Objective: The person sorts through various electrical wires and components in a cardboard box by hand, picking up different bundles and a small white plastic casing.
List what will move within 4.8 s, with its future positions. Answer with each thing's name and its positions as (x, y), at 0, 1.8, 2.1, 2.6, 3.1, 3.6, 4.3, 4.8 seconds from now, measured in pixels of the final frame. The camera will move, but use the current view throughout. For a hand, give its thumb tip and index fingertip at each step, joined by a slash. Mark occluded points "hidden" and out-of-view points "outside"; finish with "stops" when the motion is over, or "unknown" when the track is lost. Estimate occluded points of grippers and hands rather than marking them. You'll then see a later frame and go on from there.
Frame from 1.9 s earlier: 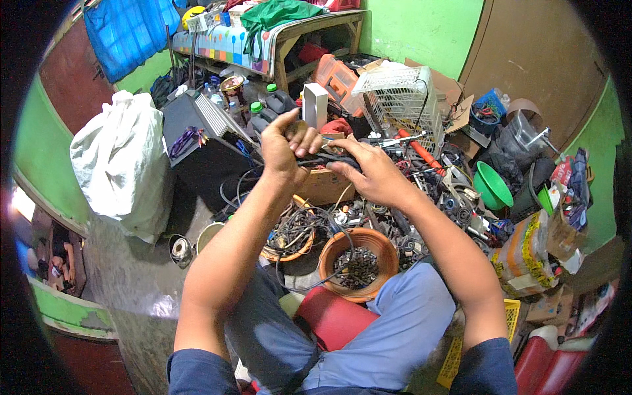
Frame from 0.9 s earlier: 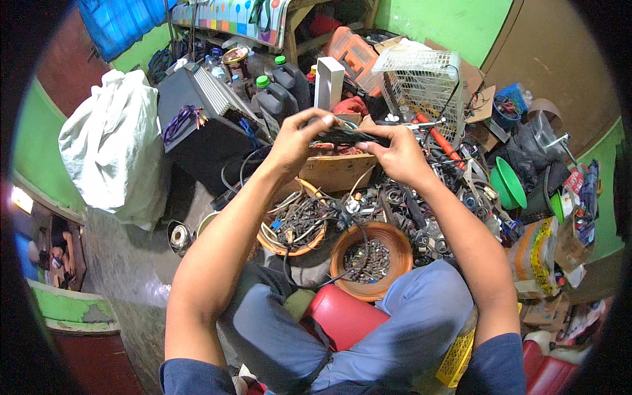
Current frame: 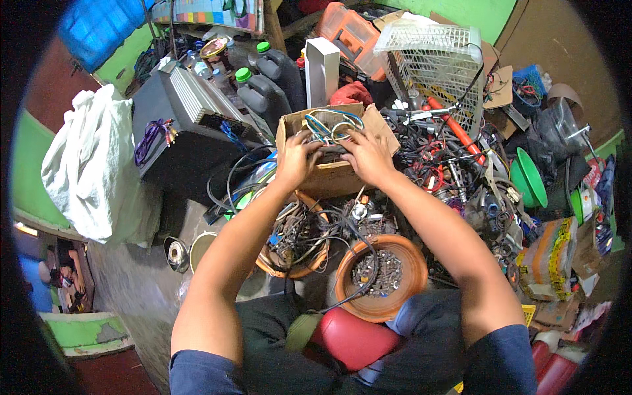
tangled thin yellow and black wires: hidden hidden hidden (408, 198) (400, 196) (422, 178) (408, 160) (372, 167)
left hand: (319, 154)/(320, 143) (338, 184)/(332, 156) (375, 231)/(357, 212) (377, 222)/(384, 199) (376, 221)/(386, 194) (407, 193)/(401, 172) (376, 171)/(377, 160) (395, 195)/(378, 149)
right hand: (349, 156)/(344, 144) (404, 161)/(401, 145) (455, 211)/(459, 208) (426, 223)/(422, 210) (415, 203)/(416, 195) (442, 179)/(440, 163) (446, 181)/(459, 145) (408, 195)/(407, 185)

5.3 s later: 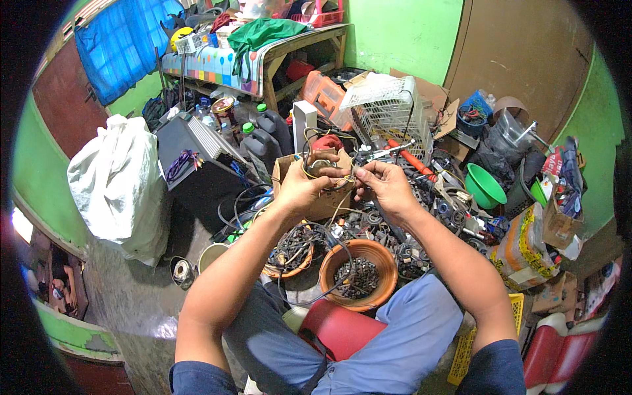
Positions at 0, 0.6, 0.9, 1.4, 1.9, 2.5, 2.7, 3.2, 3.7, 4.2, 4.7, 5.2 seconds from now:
tangled thin yellow and black wires: (331, 163) (333, 168) (334, 170) (335, 174) (342, 171) (348, 162) (346, 162) (349, 168) (349, 175) (323, 161) (332, 170) (338, 174)
left hand: (333, 182)/(336, 161) (353, 194)/(352, 176) (354, 192)/(352, 174) (335, 187)/(337, 173) (330, 173)/(327, 172) (330, 176)/(330, 171) (331, 175)/(333, 171) (340, 178)/(340, 179) (338, 183)/(334, 180) (282, 157)/(286, 160) (322, 164)/(326, 169) (323, 170)/(327, 175)
right hand: (357, 170)/(355, 176) (365, 167)/(361, 175) (361, 175)/(366, 173) (356, 186)/(361, 183) (374, 174)/(372, 181) (387, 161)/(386, 167) (376, 168)/(378, 175) (363, 177)/(372, 186) (376, 164)/(370, 172) (413, 151)/(406, 158) (365, 183)/(373, 178) (370, 172)/(374, 170)

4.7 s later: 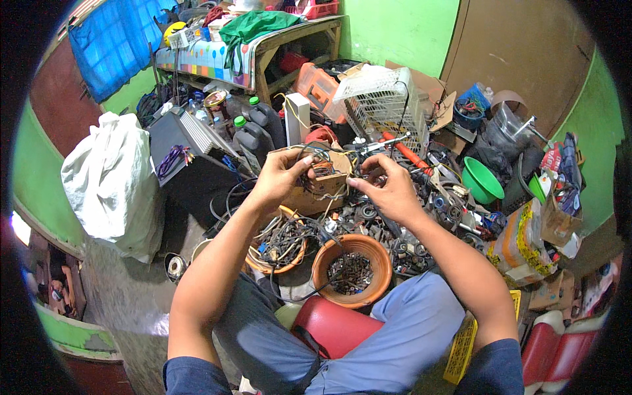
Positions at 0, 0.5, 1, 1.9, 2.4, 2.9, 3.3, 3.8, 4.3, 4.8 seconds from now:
tangled thin yellow and black wires: (324, 163) (330, 167) (322, 165) (305, 170) (300, 174) (321, 158) (335, 163) (340, 152) (334, 146) (321, 151)
left hand: (313, 157)/(318, 162) (316, 163)/(320, 168) (304, 151)/(308, 156) (280, 148)/(285, 154) (249, 146)/(253, 150) (282, 140)/(287, 143) (311, 149)/(316, 153) (308, 156)/(312, 158) (287, 149)/(290, 153) (278, 142)/(280, 143)
right hand: (359, 177)/(367, 172) (363, 166)/(368, 163) (344, 177)/(350, 186) (340, 212)/(322, 208) (355, 213)/(332, 213) (370, 179)/(368, 175) (356, 174)/(363, 178) (386, 148)/(377, 150) (412, 138)/(403, 155) (383, 174)/(376, 181)

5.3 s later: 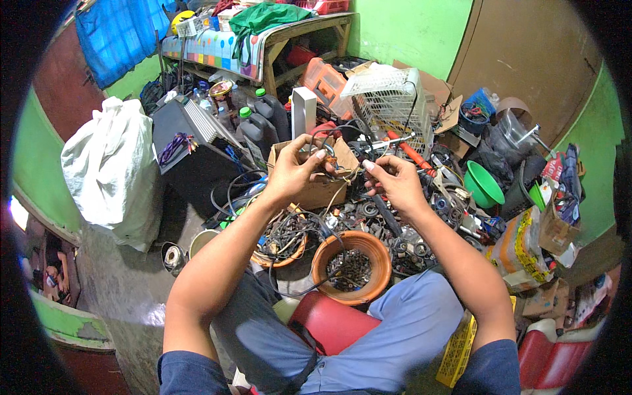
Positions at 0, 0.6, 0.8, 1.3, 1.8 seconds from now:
tangled thin yellow and black wires: (343, 153) (352, 177) (351, 168) (348, 166) (281, 171)
left hand: (326, 152)/(326, 147) (349, 179)/(346, 176) (344, 171)/(341, 169) (334, 170)/(334, 163) (289, 143)/(290, 140)
right hand: (367, 166)/(369, 169) (367, 178)/(371, 180) (374, 160)/(371, 167) (376, 159)/(359, 181) (420, 145)/(416, 166)

